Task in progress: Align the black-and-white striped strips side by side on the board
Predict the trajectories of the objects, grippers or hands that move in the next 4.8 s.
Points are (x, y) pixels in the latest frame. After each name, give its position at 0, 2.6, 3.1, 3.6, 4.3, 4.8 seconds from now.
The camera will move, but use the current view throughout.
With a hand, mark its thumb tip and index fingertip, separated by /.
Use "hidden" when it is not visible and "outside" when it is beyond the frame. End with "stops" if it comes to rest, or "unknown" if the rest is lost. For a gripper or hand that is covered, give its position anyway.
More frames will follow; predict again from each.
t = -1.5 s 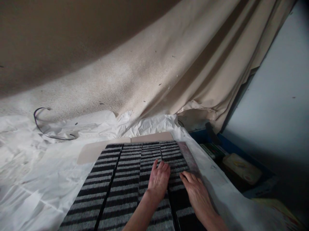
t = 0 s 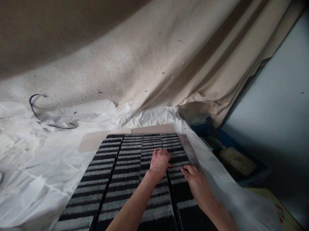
right hand: (190, 177)/(180, 169) (186, 153)/(184, 154) (179, 153)/(178, 156) (178, 152)/(178, 156) (178, 151)/(179, 152) (178, 150)/(179, 150)

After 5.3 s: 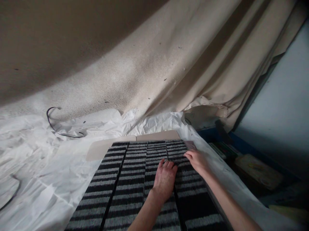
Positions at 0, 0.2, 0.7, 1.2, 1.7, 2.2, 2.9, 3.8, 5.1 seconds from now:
gray-and-black striped strip: (203, 221) (203, 221) (203, 221) (203, 221) (208, 230) (199, 203) (198, 207) (198, 204) (195, 197)
left hand: (175, 172)/(179, 170) (175, 172)/(178, 170) (174, 172)/(177, 171) (173, 172)/(176, 170) (174, 171)/(176, 168) (173, 171)/(176, 167) (175, 167)/(177, 168) (179, 174)/(177, 168) (155, 192)/(158, 183)

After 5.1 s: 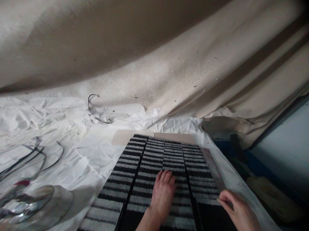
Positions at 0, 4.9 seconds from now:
gray-and-black striped strip: (209, 201) (212, 210)
right hand: (218, 200)/(221, 204) (175, 173)/(174, 167)

